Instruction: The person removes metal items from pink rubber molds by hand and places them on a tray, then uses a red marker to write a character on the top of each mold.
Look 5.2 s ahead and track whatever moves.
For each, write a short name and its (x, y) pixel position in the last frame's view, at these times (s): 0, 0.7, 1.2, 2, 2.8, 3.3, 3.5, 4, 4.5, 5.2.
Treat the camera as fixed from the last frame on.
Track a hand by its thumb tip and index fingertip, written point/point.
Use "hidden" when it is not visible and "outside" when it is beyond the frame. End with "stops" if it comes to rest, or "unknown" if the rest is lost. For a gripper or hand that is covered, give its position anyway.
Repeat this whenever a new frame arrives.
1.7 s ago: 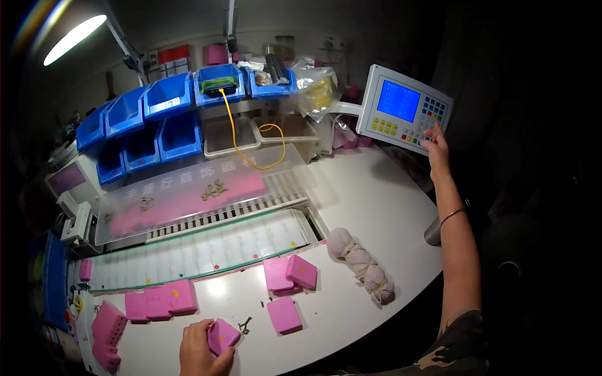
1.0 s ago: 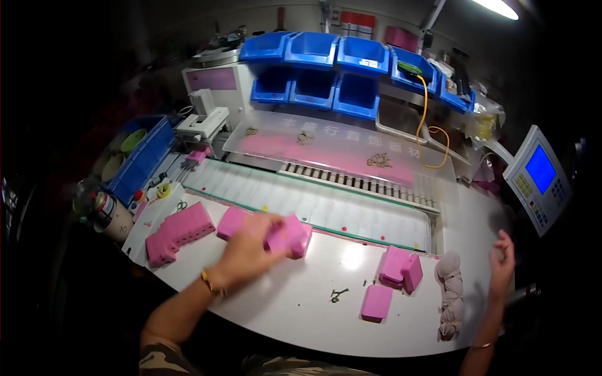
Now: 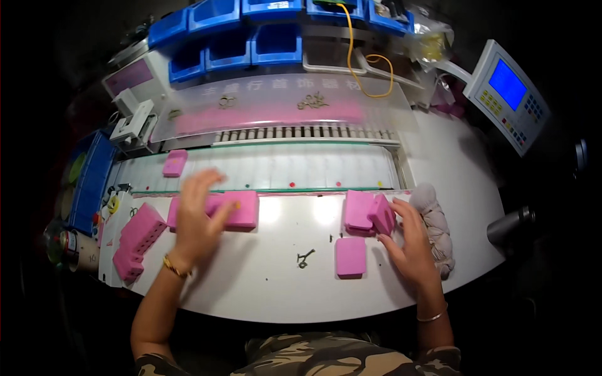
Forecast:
pink rubber mold: (351, 257) (352, 259) (311, 239) (261, 247) (271, 258) (269, 257) (273, 257) (275, 257) (268, 261) (260, 259)
pink rubber mold: (382, 215) (397, 220) (399, 224) (389, 249) (353, 269) (358, 268) (357, 264) (347, 267) (346, 265) (343, 263)
left hand: (231, 202)/(221, 178) (345, 280)/(355, 239) (309, 263)/(302, 218) (259, 269)/(245, 229) (270, 276)/(261, 241) (268, 276)/(259, 238) (270, 277)/(262, 238) (280, 287)/(269, 228) (261, 276)/(272, 239) (53, 270)/(49, 268)
right hand: (384, 237)/(395, 205) (392, 229)/(405, 203) (392, 233)/(408, 204) (392, 273)/(385, 217) (335, 281)/(358, 256) (336, 276)/(360, 259) (350, 263)/(360, 253) (349, 266)/(345, 252) (351, 265)/(353, 240) (359, 256)/(360, 233)

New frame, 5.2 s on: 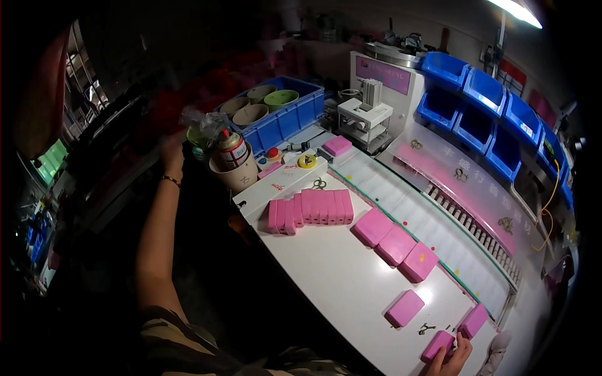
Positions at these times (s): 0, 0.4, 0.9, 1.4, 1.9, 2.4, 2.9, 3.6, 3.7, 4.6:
pink rubber mold: (404, 308) (404, 308) (404, 308) (404, 308) (404, 308) (404, 308) (404, 308) (404, 328) stops
red marker: hidden hidden (187, 78) (436, 350) (444, 358) (461, 338) (439, 333) (426, 348) stops
red marker cap: hidden hidden hidden (441, 324) (416, 345) (399, 354) (398, 284) (397, 316) stops
left hand: (180, 142)/(175, 136) (192, 143)/(195, 147) (152, 64)/(150, 71) (443, 328)/(441, 324) (425, 346)/(427, 339) (397, 352)/(383, 365) (406, 308)/(410, 281) (394, 346)/(408, 311) stops
right hand: (445, 349)/(460, 335) (447, 358)/(464, 341) (447, 353)/(464, 339) (421, 375)/(424, 360) (436, 348)/(427, 346) (469, 328)/(451, 339) (429, 320)/(431, 315) (413, 330)/(421, 328) stops

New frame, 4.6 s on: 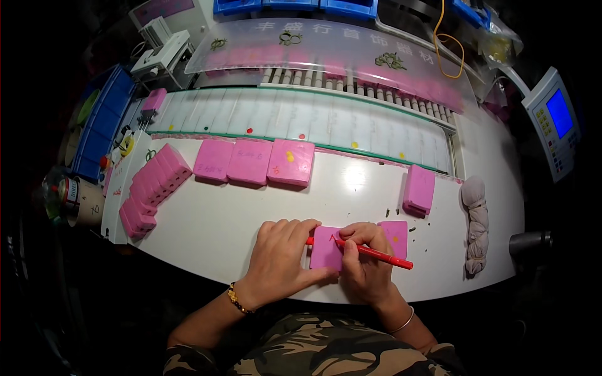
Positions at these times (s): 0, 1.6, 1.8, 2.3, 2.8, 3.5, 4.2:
pink rubber mold: (393, 240) (393, 240) (394, 241) (392, 239) (390, 239) (388, 240) (373, 228)
red marker: (374, 254) (433, 246) (420, 246) (417, 247) (418, 247) (418, 246) (435, 202)
red marker cap: (309, 242) (357, 242) (369, 241) (371, 241) (370, 242) (369, 242) hidden
left hand: (335, 271)/(318, 227) (372, 272)/(368, 222) (377, 267)/(377, 222) (378, 260)/(380, 224) (378, 259)/(379, 225) (378, 260)/(379, 224) (361, 250)/(364, 209)
right hand: (344, 242)/(351, 239) (412, 236)/(414, 235) (399, 236)/(401, 235) (394, 236)/(399, 235) (397, 235)/(400, 236) (397, 235)/(401, 235) (415, 211)/(435, 188)

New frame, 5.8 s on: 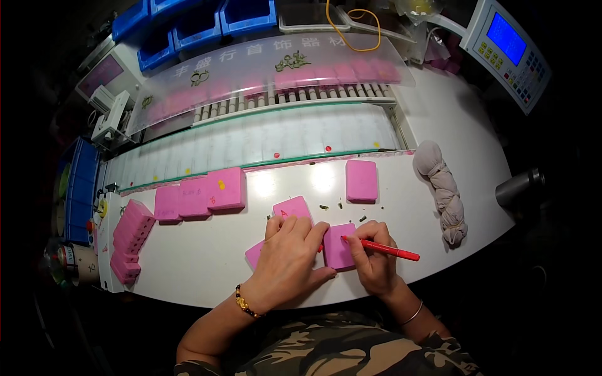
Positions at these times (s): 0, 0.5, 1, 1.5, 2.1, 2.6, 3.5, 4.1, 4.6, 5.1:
pink rubber mold: hidden (339, 246) (339, 246) (339, 246) (339, 246) (343, 245) (325, 215) stops
pink rubber mold: (361, 180) (361, 180) (361, 180) (361, 180) (361, 180) (361, 180) (358, 220) (331, 240) (322, 259) (327, 251)
red marker: (381, 248) (383, 247) (382, 246) (379, 247) (381, 247) (403, 236) (392, 235) (368, 260) (358, 265) (375, 257)
red marker cap: hidden (320, 249) (320, 249) (320, 249) (320, 249) (320, 248) (315, 240) (303, 263) (308, 253) (295, 254)
right hand: (347, 238)/(357, 238) (346, 240)/(356, 241) (350, 238)/(360, 241) (348, 238)/(356, 240) (347, 236)/(356, 238) (372, 222)/(372, 220) (363, 237)/(385, 229) (319, 276)/(364, 242) (329, 283)/(347, 262) (338, 282)/(365, 256)

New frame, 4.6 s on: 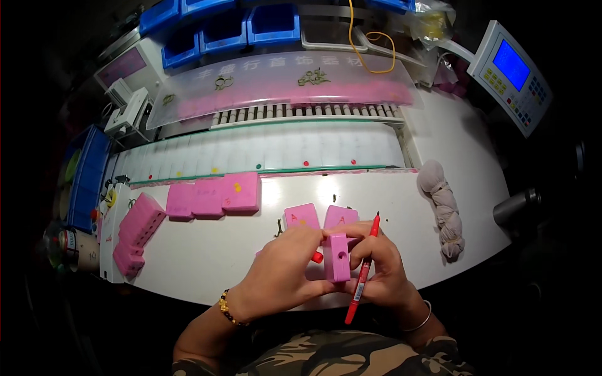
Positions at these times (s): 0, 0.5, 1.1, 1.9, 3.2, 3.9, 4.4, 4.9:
pink rubber mold: (337, 257) (342, 249) (339, 229) (348, 233) (341, 274) stops
red marker: (363, 269) (380, 262) (396, 248) (382, 253) (373, 269) (374, 281) stops
red marker cap: (317, 257) (305, 257) (299, 242) (301, 241) (320, 275) stops
left hand: (336, 284)/(327, 240) (335, 280)/(332, 233) (339, 256)/(327, 207) (341, 257)/(325, 218) (330, 296)/(328, 258) stops
right hand: (335, 285)/(354, 266) (345, 284)/(370, 261) (359, 240)/(385, 231) (351, 243)/(378, 237) (350, 266)/(371, 259) (343, 270)/(353, 268) stops

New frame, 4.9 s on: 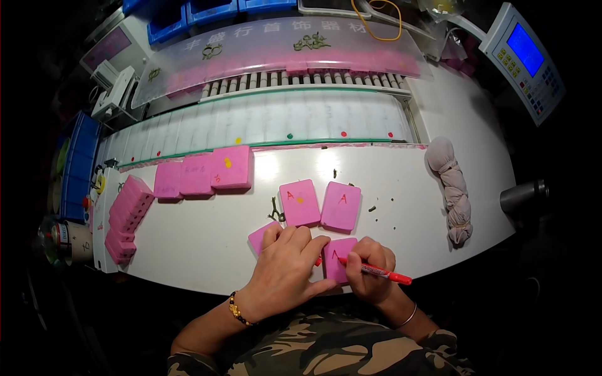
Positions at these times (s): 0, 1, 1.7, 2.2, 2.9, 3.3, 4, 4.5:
red marker: (375, 271) (393, 257) (375, 266) (364, 271) (324, 208) (371, 221) (362, 270) (359, 274)
red marker cap: (318, 262) (299, 252) (302, 248) (300, 236) (298, 218) (331, 247) hidden hidden
left hand: (330, 281)/(327, 243) (330, 281)/(317, 228) (329, 264)/(318, 222) (350, 269)/(345, 230) (299, 230)/(299, 200) (270, 180)/(271, 171) (188, 80)/(188, 75) (210, 83)/(195, 71)
right hand: (344, 253)/(354, 255) (366, 246)/(372, 246) (351, 269)/(347, 255) (319, 270)/(324, 263) (341, 244)/(345, 204) (392, 203)/(366, 212) (354, 277)/(357, 259) (352, 280)/(354, 260)

